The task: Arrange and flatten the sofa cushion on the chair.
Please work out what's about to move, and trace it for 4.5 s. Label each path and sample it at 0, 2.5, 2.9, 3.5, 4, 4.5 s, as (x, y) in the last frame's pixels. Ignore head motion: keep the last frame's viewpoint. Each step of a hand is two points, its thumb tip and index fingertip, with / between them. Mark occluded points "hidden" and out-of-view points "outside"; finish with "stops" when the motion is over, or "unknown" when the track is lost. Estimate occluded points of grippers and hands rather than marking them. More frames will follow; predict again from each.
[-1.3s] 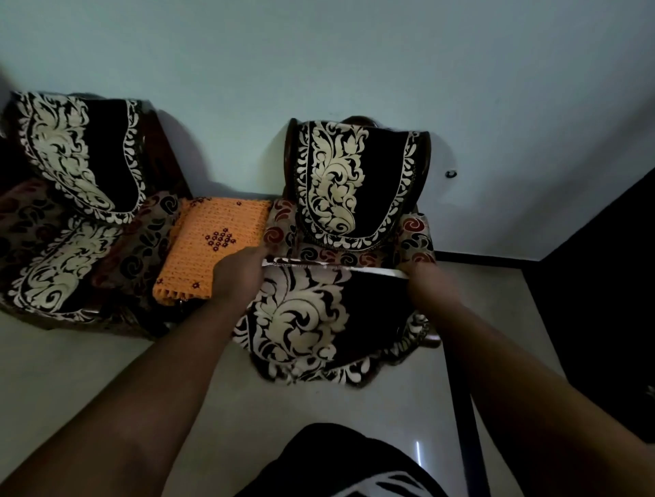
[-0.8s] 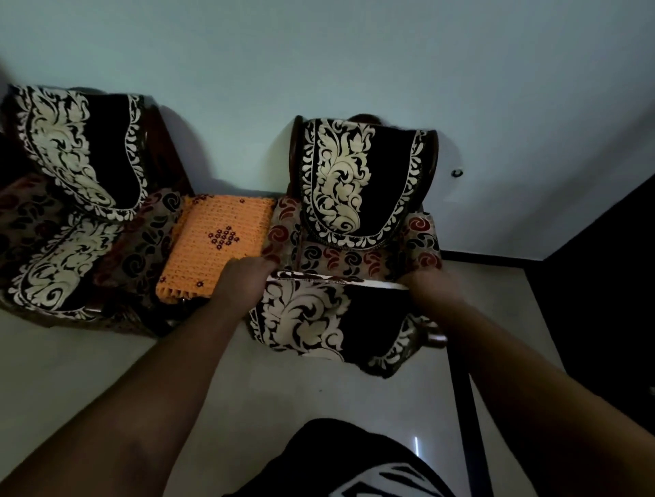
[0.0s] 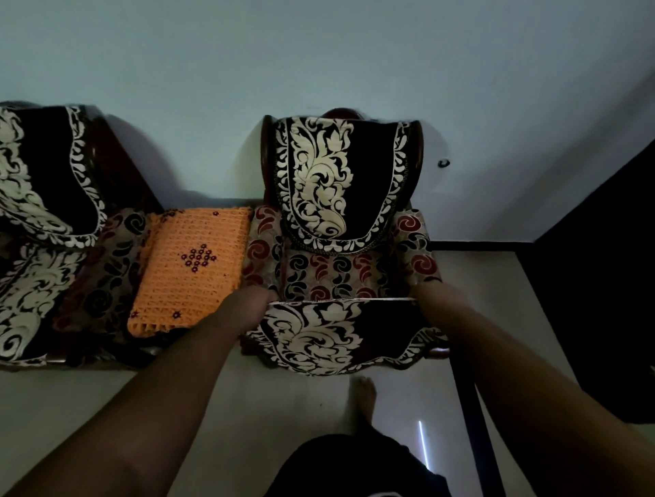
black and cream floral chair seat cover: (346, 333) (341, 306) (339, 293) stops
right hand: (419, 298)/(418, 303) (371, 257)/(370, 254) (351, 258)/(365, 246) (348, 280)/(358, 267) (361, 302)/(370, 291) (339, 318)/(342, 304)

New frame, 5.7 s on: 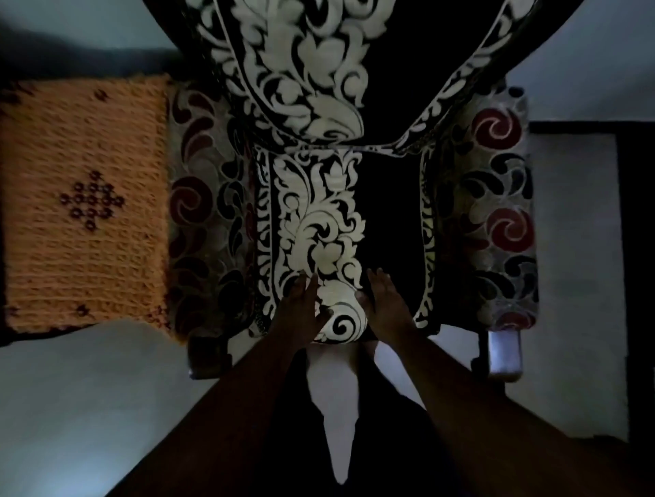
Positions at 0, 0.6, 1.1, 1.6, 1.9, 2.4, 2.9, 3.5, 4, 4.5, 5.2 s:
black and cream floral chair backrest cover: (358, 61) (358, 61) (358, 61) (354, 37) (349, 45) (348, 39) (42, 23) outside outside outside outside
left hand: (332, 309)/(312, 273) (326, 158)/(293, 96) (346, 22)/outside outside outside outside unknown
right hand: (357, 290)/(371, 272) (386, 151)/(415, 114) outside outside outside unknown

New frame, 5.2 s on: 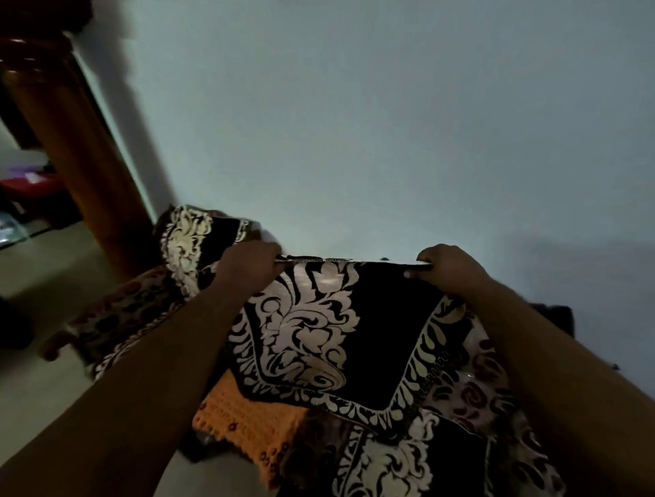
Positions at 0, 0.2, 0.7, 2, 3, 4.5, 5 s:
black and cream floral chair backrest cover: (348, 336) (401, 337) (457, 359) (458, 333) (458, 340) stops
left hand: (292, 260)/(277, 257) (359, 265)/(335, 264) (414, 305)/(404, 290) (398, 284)/(400, 278) (418, 328)/(416, 301) (413, 327)/(393, 322) (294, 332)/(281, 320)
right hand: (403, 274)/(430, 280) (462, 284)/(484, 287) (534, 330)/(541, 327) (549, 315)/(546, 312) (497, 351)/(516, 327) (458, 334)/(467, 331) (357, 309)/(363, 301)

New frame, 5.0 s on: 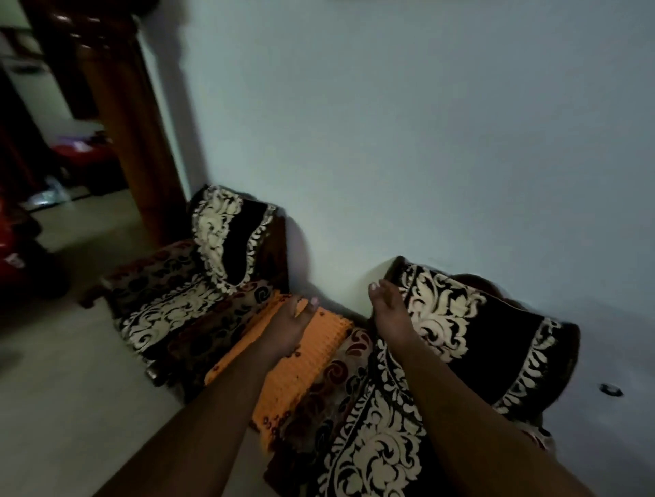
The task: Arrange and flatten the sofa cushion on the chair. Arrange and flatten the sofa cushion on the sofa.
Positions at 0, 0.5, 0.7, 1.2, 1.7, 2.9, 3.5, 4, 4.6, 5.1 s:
left hand: (316, 295)/(304, 287) (148, 359)/(111, 349) outside unknown
right hand: (373, 285)/(378, 282) (223, 300)/(224, 289) (108, 366)/(116, 345) unknown

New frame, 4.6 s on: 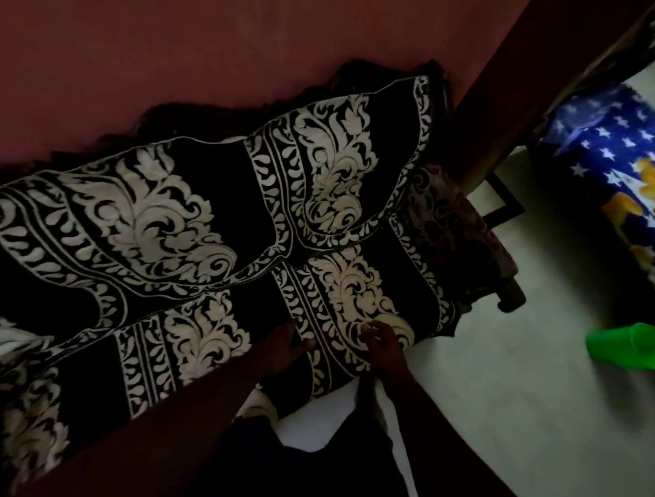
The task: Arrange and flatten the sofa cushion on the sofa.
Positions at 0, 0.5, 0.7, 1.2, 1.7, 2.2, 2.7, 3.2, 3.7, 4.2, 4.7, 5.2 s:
long black and cream floral sofa seat cover: (235, 343) (235, 343) (235, 343) (245, 356) (238, 366) (228, 398) (232, 444) (229, 485) outside outside outside outside
left hand: (319, 335)/(299, 315) (406, 294)/(380, 290) (411, 298)/(386, 293) (411, 305)/(385, 295) (366, 357)/(360, 348) (400, 412)/(394, 409) outside outside outside outside outside outside
right hand: (358, 323)/(367, 325) (422, 286)/(429, 284) (427, 282)/(441, 279) (410, 292)/(410, 297) (384, 335)/(383, 336) (383, 349)/(359, 345) (431, 467)/(408, 466) outside outside outside outside outside

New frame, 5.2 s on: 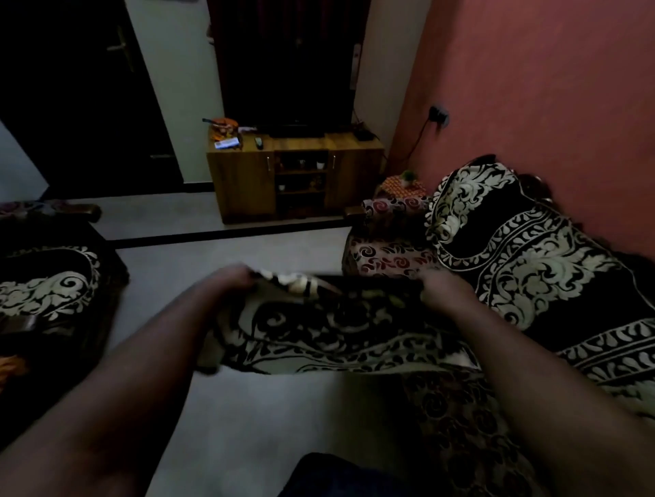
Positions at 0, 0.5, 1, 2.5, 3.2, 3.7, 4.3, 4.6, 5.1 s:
long black and cream floral sofa seat cover: (343, 328) (301, 321) (306, 327) (343, 324) (400, 338) (418, 320) (394, 275) (400, 273) (417, 274)
left hand: (252, 286)/(255, 285) (225, 227)/(226, 216) (186, 209)/(194, 203) (307, 276)/(316, 272) (434, 270)/(435, 257) (398, 290)/(396, 289) (445, 232)/(458, 221) (391, 253)/(400, 238) (394, 215)/(397, 220)
right hand: (427, 291)/(407, 281) (391, 224)/(384, 220) (384, 227)/(365, 222) (422, 202)/(428, 194) (437, 273)/(425, 260) (473, 225)/(471, 216) (452, 230)/(454, 218) (467, 201)/(470, 195) (542, 269)/(552, 252)

